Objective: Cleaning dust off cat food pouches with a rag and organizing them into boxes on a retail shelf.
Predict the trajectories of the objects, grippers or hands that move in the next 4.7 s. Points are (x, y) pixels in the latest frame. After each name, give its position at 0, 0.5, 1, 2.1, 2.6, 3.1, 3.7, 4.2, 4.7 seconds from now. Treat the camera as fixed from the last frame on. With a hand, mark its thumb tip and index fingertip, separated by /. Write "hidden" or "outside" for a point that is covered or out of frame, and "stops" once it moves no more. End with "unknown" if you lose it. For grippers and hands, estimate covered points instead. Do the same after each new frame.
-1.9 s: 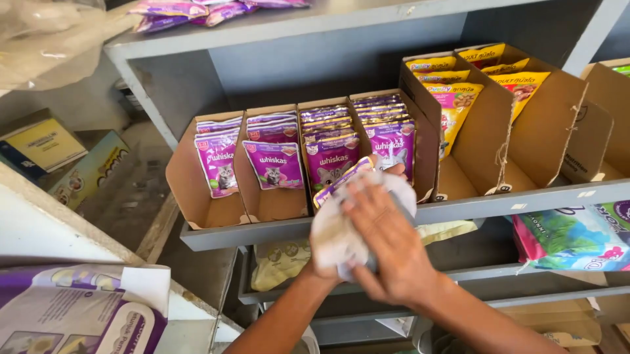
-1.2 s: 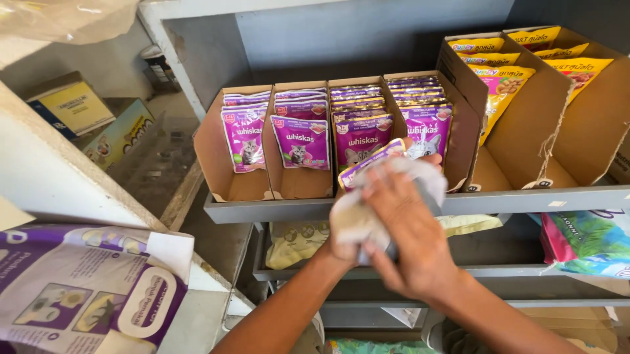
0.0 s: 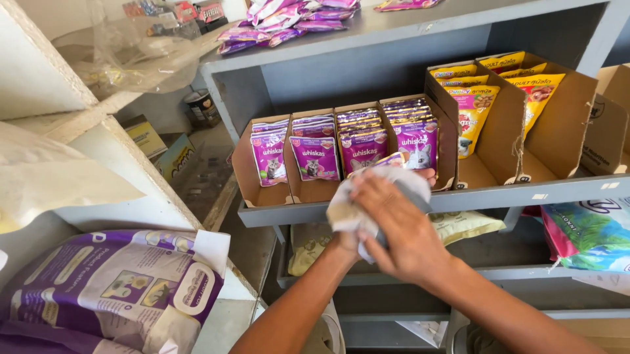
purple Whiskas cat food pouch: (379, 179) (374, 202) (404, 178) (406, 201) (391, 190) (374, 195) (381, 188) (387, 182) (379, 187)
white and grey rag: (377, 205) (391, 192) (409, 202) (430, 181) (379, 213) (399, 189) (390, 194) (387, 203) (389, 195)
left hand: (362, 181)/(386, 163) (368, 173)/(419, 169) (381, 175)/(415, 163) (392, 173)/(421, 168) (367, 171)/(392, 174) (361, 171)/(386, 174) (358, 165)/(388, 164) (362, 168)/(395, 171) (352, 158)/(403, 154)
right hand: (358, 230)/(354, 189) (370, 215)/(375, 173) (396, 225)/(392, 183) (416, 200)/(417, 161) (366, 238)/(356, 201) (379, 210)/(372, 176) (371, 221)/(365, 181) (372, 221)/(366, 182) (379, 213)/(372, 178)

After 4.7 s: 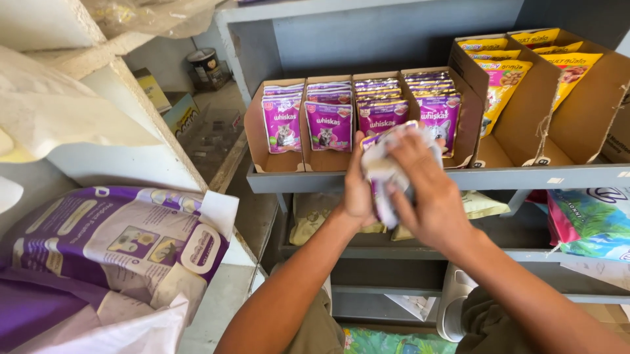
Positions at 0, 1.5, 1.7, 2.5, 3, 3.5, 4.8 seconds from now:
purple Whiskas cat food pouch: (384, 165) (386, 161) (373, 155) (370, 155) (359, 159) (372, 163) (347, 152)
white and grey rag: (397, 172) (381, 187) (391, 180) (383, 184) (378, 199) (390, 186) (366, 214)
left hand: (359, 133)/(411, 133) (335, 139)/(402, 133) (323, 136)/(401, 131) (326, 137)/(389, 127) (298, 134)/(377, 113) (318, 129)/(397, 124) (297, 123)/(375, 113)
right hand: (385, 190)/(381, 153) (362, 222)/(356, 184) (374, 210)/(368, 171) (371, 206)/(365, 175) (373, 209)/(369, 179) (384, 191)/(379, 159) (361, 229)/(352, 202)

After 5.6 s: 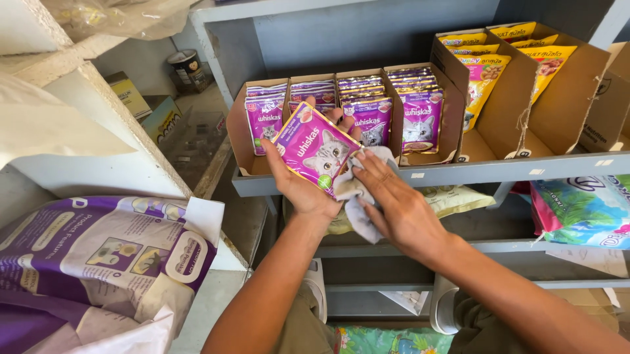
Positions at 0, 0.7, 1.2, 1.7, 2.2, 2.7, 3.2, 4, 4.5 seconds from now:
purple Whiskas cat food pouch: (319, 149) (325, 151) (330, 157) (378, 159) (369, 151) (368, 156) (355, 181) (372, 159) (369, 186)
white and grey rag: (365, 190) (351, 212) (412, 176) (371, 190) (370, 180) (375, 180) (375, 170) (372, 191) (373, 171)
left hand: (256, 145)/(308, 101) (261, 143)/(316, 102) (264, 141)/(327, 104) (344, 139)/(392, 134) (332, 143)/(380, 127) (338, 140)/(384, 138) (313, 145)/(370, 131) (335, 134)/(387, 121) (340, 132)/(385, 123)
right hand: (360, 201)/(352, 170) (350, 223)/(342, 192) (409, 183)/(400, 151) (358, 213)/(350, 172) (360, 194)/(353, 153) (366, 194)/(360, 157) (368, 184)/(361, 147) (360, 206)/(351, 169) (362, 194)/(355, 156)

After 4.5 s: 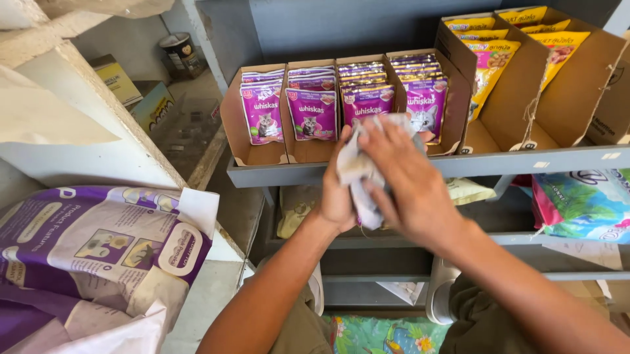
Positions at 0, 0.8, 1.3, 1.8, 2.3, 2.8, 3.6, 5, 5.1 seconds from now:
purple Whiskas cat food pouch: (369, 182) (354, 153) (370, 151) (366, 182) (355, 145) (369, 152) stops
white and grey rag: (374, 167) (376, 176) (367, 190) (374, 177) (361, 191) (408, 201) (366, 195) (384, 171) (372, 188)
left hand: (340, 126)/(387, 116) (313, 140)/(364, 103) (354, 146)/(389, 114) (346, 148)/(387, 139) (324, 131)/(365, 115) (343, 135)/(360, 125) (351, 147)/(395, 130) (348, 135)/(388, 117) (350, 133)/(393, 108)
right hand: (363, 191)/(356, 151) (368, 192)/(364, 151) (358, 211)/(343, 171) (369, 183)/(360, 137) (357, 201)/(361, 147) (393, 168)/(395, 172) (353, 233)/(352, 193) (365, 193)/(367, 148) (357, 210)/(353, 168)

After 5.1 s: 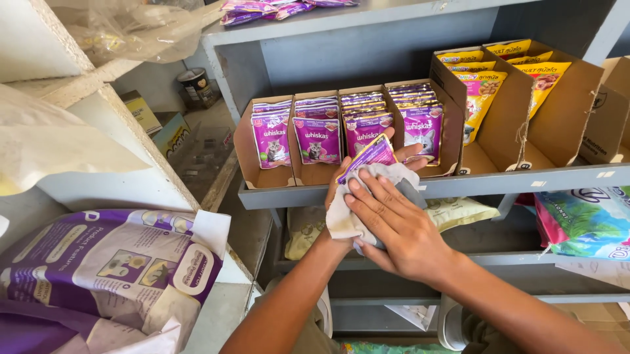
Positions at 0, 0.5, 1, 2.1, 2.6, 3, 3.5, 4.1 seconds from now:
purple Whiskas cat food pouch: (372, 169) (372, 194) (382, 166) (349, 165) (368, 168) (367, 167) (330, 166) (321, 171)
white and grey rag: (372, 204) (388, 177) (369, 201) (370, 210) (372, 210) (373, 211) (367, 223) (377, 205)
left hand: (351, 152)/(390, 129) (360, 157)/(389, 147) (355, 153)/(402, 137) (311, 153)/(358, 122) (331, 154)/(386, 144) (336, 151)/(387, 140) (291, 149)/(329, 129) (260, 159)/(307, 115)
right hand: (358, 225)/(354, 185) (378, 199)/(374, 159) (359, 227)/(353, 185) (363, 236)/(346, 196) (365, 239)/(349, 194) (366, 241)/(349, 196) (362, 251)/(342, 211) (369, 235)/(359, 193)

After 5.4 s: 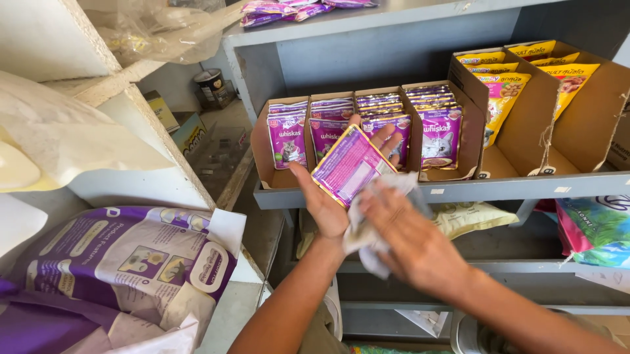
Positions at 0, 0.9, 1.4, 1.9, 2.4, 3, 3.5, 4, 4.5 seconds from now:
purple Whiskas cat food pouch: (355, 169) (372, 173) (384, 179) (394, 173) (383, 200) (356, 176) (378, 186) (397, 178) (367, 174)
white and grey rag: (382, 221) (395, 201) (398, 195) (385, 209) (400, 199) (384, 219) (398, 190) (388, 204) (387, 221)
left hand: (283, 165)/(356, 114) (319, 159)/(391, 132) (355, 162)/(426, 156) (373, 166)/(419, 151) (378, 172)/(418, 152) (324, 156)/(368, 132) (376, 170)/(392, 153) (371, 176)/(385, 154) (351, 163)/(355, 138)
right hand: (376, 241)/(366, 198) (382, 232)/(378, 185) (386, 218)/(383, 173) (381, 230)/(373, 181) (388, 219)/(381, 170) (383, 217)/(378, 180) (397, 195)/(389, 159) (374, 231)/(360, 187) (376, 220)/(374, 179)

